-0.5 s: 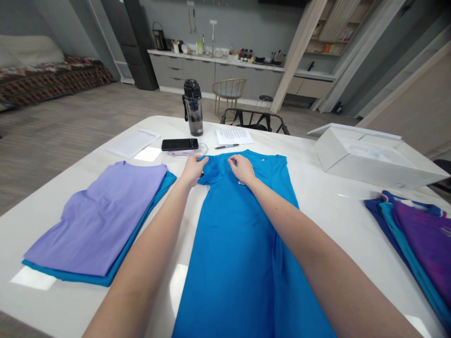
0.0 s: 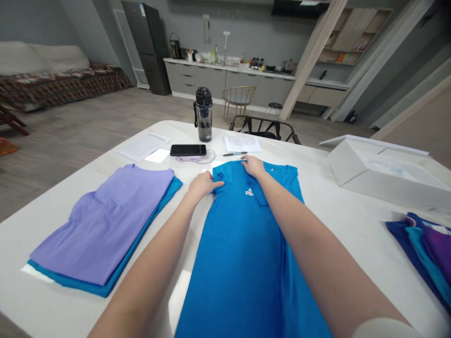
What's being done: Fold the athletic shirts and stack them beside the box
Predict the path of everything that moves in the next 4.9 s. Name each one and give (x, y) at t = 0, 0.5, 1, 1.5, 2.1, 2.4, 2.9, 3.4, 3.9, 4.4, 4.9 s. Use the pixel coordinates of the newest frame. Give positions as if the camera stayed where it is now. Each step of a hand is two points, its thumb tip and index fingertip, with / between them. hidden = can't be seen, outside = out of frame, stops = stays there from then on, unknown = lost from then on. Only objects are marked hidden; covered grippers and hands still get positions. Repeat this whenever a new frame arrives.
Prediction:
bright blue athletic shirt: (247, 246) (257, 242) (270, 247) (267, 257) (263, 254) (269, 248) (269, 251) (275, 264) (275, 267) (277, 277) (287, 288)
left hand: (221, 182)/(213, 181) (243, 169)/(241, 167) (283, 196)/(279, 195) (272, 183)/(270, 181) (260, 161)/(259, 162) (262, 160)/(260, 160) (266, 165)/(268, 160) (278, 213)/(278, 200) (278, 241)/(274, 220) (268, 276)/(266, 250) (246, 308)/(246, 289)
right hand: (243, 162)/(241, 159) (250, 159)/(249, 160) (262, 172)/(268, 179) (277, 196)/(292, 199) (291, 186)/(297, 192) (294, 175)/(299, 179) (294, 177)/(295, 175) (286, 206)/(284, 196) (293, 242)/(289, 224) (279, 271)/(277, 265) (269, 290)/(258, 273)

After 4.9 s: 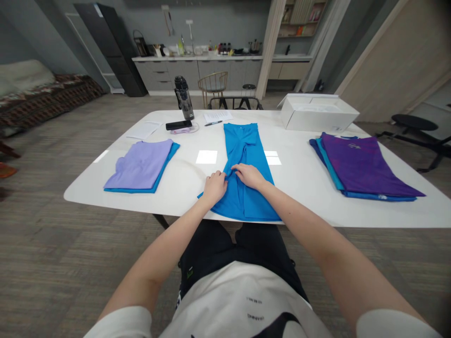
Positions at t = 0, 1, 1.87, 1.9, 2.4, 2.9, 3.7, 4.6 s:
bright blue athletic shirt: (245, 169) (248, 171) (249, 172) (249, 173) (248, 172) (249, 172) (248, 161) (247, 153)
left hand: (226, 181)/(226, 177) (228, 211)/(235, 205) (235, 220)/(243, 216) (236, 221)/(244, 218) (221, 202)/(234, 208) (233, 202)/(235, 201) (238, 179)/(238, 181) (237, 158)/(236, 162)
right hand: (237, 173)/(231, 170) (247, 187)/(242, 186) (255, 201)/(248, 201) (255, 201)/(248, 201) (259, 197)/(254, 199) (273, 193)/(271, 194) (272, 183)/(270, 184) (267, 164)/(266, 166)

